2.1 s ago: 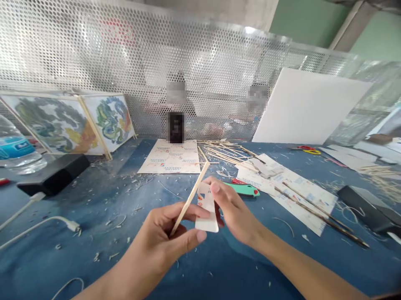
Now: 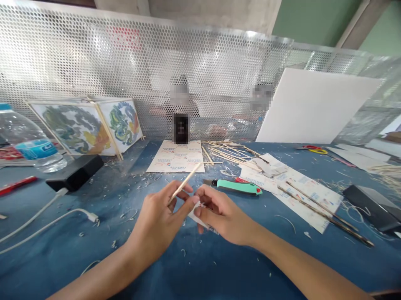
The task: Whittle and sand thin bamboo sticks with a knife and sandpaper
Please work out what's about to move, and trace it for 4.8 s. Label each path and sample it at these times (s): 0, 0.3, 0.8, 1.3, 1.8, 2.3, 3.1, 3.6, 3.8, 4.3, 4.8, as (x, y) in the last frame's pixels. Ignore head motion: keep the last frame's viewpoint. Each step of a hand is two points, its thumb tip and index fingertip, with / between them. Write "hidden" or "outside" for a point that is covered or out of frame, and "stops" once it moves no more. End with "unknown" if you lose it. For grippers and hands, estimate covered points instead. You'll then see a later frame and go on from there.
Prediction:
thin bamboo stick: (174, 197) (183, 196) (181, 218) (177, 197) (170, 197) (164, 202) (168, 198) (172, 194) (173, 191) (179, 189) (188, 218)
small folded piece of white sandpaper: (200, 213) (201, 211) (207, 200) (200, 210) (195, 210) (196, 203) (197, 203) (195, 211) (197, 217) (211, 204) (221, 188)
left hand: (197, 197)/(193, 195) (196, 195)/(195, 201) (203, 199)/(201, 210) (204, 206)/(198, 206) (192, 192)/(193, 194) (191, 190)/(189, 195) (197, 199)/(194, 186) (197, 198)/(196, 195) (196, 200)/(196, 208) (188, 191)/(191, 188) (200, 202)/(204, 210)
right hand: (193, 210)/(197, 210) (196, 207)/(200, 212) (201, 203)/(194, 205) (199, 206)/(198, 190) (205, 207)/(186, 200) (202, 201)/(199, 191) (200, 207)/(196, 189) (200, 204)/(197, 194) (199, 206)/(197, 203) (207, 185)/(207, 194) (217, 179)/(217, 180)

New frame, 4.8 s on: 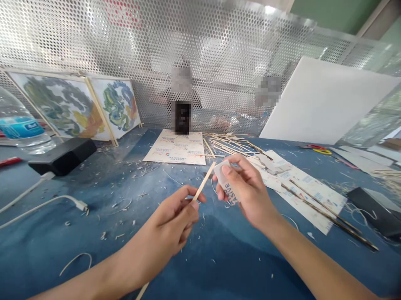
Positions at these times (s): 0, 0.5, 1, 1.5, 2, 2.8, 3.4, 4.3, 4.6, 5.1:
small folded piece of white sandpaper: (227, 182) (206, 196) (216, 183) (214, 187) (220, 179) (216, 186) (223, 180) (229, 174) (223, 177) (211, 196)
left hand: (202, 197)/(205, 206) (198, 193)/(191, 210) (199, 198)/(206, 213) (202, 202)/(204, 220) (204, 200)/(204, 221) (204, 197)/(211, 214) (208, 201)/(214, 218) (206, 199)/(212, 216) (207, 200)/(207, 219) (204, 206)/(205, 221)
right hand: (223, 171)/(223, 173) (206, 194)/(206, 192) (214, 179)/(214, 189) (210, 183)/(221, 206) (214, 180)/(223, 204) (213, 181)/(219, 198) (217, 178)/(228, 200) (221, 172)/(230, 196) (217, 176)/(228, 199) (209, 187)/(220, 207)

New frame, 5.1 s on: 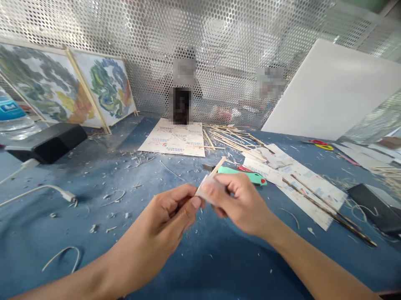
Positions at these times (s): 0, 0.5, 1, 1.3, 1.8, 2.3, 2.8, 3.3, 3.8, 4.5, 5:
thin bamboo stick: (190, 209) (190, 208) (188, 205) (184, 215) (183, 218) (187, 206) (188, 207) (186, 206) (187, 206) (187, 206) (187, 201)
small folded piece of white sandpaper: (210, 190) (227, 166) (224, 168) (223, 171) (213, 187) (224, 169) (212, 186) (224, 168) (210, 185) (212, 182) (220, 172)
left hand: (202, 200)/(203, 216) (204, 204)/(202, 219) (205, 191)/(208, 208) (203, 193)/(203, 211) (204, 194)/(205, 214) (203, 197)/(202, 204) (202, 202)/(204, 203) (203, 200)/(202, 202) (202, 202)/(204, 206) (204, 196)/(203, 205) (203, 196)/(201, 205)
right hand: (208, 180)/(220, 202) (220, 165)/(229, 191) (222, 160)/(224, 180) (217, 169)/(223, 191) (210, 177)/(218, 199) (218, 166)/(224, 192) (209, 174)/(219, 200) (218, 165)/(222, 188) (208, 176)/(218, 200) (210, 174)/(216, 197) (213, 170)/(218, 194)

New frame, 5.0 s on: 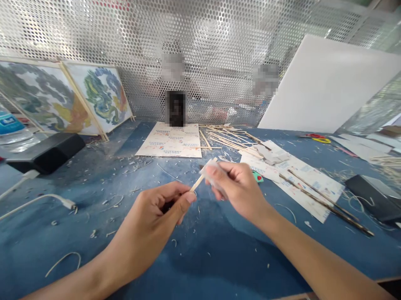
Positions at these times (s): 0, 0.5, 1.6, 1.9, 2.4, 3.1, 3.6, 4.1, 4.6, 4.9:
thin bamboo stick: (182, 203) (198, 188) (192, 189) (191, 190) (193, 189) (190, 190) (195, 183) (184, 180) (186, 184) (178, 185)
small folded piece of white sandpaper: (212, 173) (237, 153) (201, 187) (213, 171) (200, 192) (215, 170) (203, 189) (204, 181) (202, 189) (198, 186)
left hand: (197, 197)/(196, 206) (195, 196)/(200, 203) (192, 195)/(194, 211) (193, 194)/(194, 210) (193, 195)/(193, 213) (192, 194)/(194, 211) (192, 193)/(194, 210) (185, 184)/(187, 201) (191, 182)/(185, 202) (194, 187)/(191, 194)
right hand: (205, 171)/(212, 195) (235, 144)/(239, 168) (199, 176)/(203, 198) (207, 167)/(211, 189) (198, 181)/(204, 201) (209, 167)/(211, 187) (199, 180)/(205, 201) (195, 186)/(198, 200) (189, 196)/(192, 158) (186, 199)/(197, 153)

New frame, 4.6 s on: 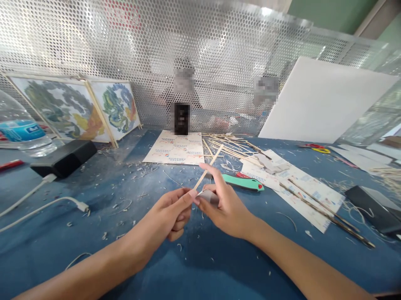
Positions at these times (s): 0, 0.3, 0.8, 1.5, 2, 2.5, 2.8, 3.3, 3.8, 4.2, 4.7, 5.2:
thin bamboo stick: (193, 190) (186, 191) (182, 176) (191, 186) (203, 195) (206, 184) (201, 184) (199, 191) (200, 188) (202, 187) (209, 177) (211, 177)
small folded piece of white sandpaper: (207, 195) (204, 192) (203, 190) (231, 153) (200, 186) (207, 206) (205, 191) (212, 184) (209, 191) (211, 189) (219, 178) (210, 190)
left hand: (197, 188)/(191, 206) (200, 193)/(197, 199) (187, 186)/(185, 196) (189, 184)/(193, 206) (195, 196)/(195, 219) (200, 195)/(192, 215) (196, 191)/(196, 213) (195, 198)/(198, 215) (195, 196)/(198, 216) (196, 194)/(199, 214) (194, 195)/(196, 211) (195, 192)/(197, 210)
right hand: (195, 201)/(198, 166) (192, 204)/(203, 161) (199, 187)/(200, 198) (231, 158)/(229, 167) (211, 190)/(206, 202) (199, 197)/(194, 204) (202, 190)/(197, 199) (209, 179)/(210, 194) (206, 183)/(207, 199) (209, 181)/(209, 197) (213, 177)/(214, 194) (208, 181)/(209, 199)

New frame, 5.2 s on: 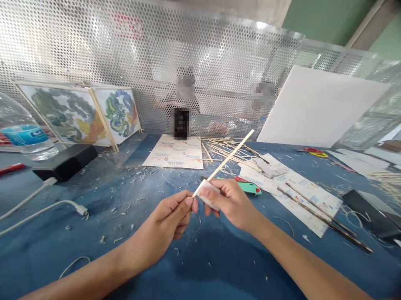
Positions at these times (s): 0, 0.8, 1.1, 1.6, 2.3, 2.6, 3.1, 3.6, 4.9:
thin bamboo stick: (208, 180) (218, 172) (218, 171) (217, 173) (220, 173) (222, 178) (220, 173) stops
small folded piece of white sandpaper: (207, 193) (212, 191) (225, 179) (218, 186) (244, 160) (247, 163) (215, 193) (211, 196) (242, 166)
left hand: (193, 195)/(195, 212) (192, 200)/(192, 218) (191, 198)/(191, 218) (193, 203)/(189, 220) (194, 204)/(187, 225) (196, 210)/(189, 230) (198, 205)/(193, 222) (196, 207)/(190, 226) (194, 202)/(187, 223)
right hand: (205, 185)/(206, 202) (208, 189)/(206, 203) (218, 177)/(215, 190) (214, 183)/(213, 198) (242, 154)/(238, 166) (244, 158)/(242, 172) (210, 192)/(211, 208) (208, 194)/(207, 208) (235, 163)/(229, 173)

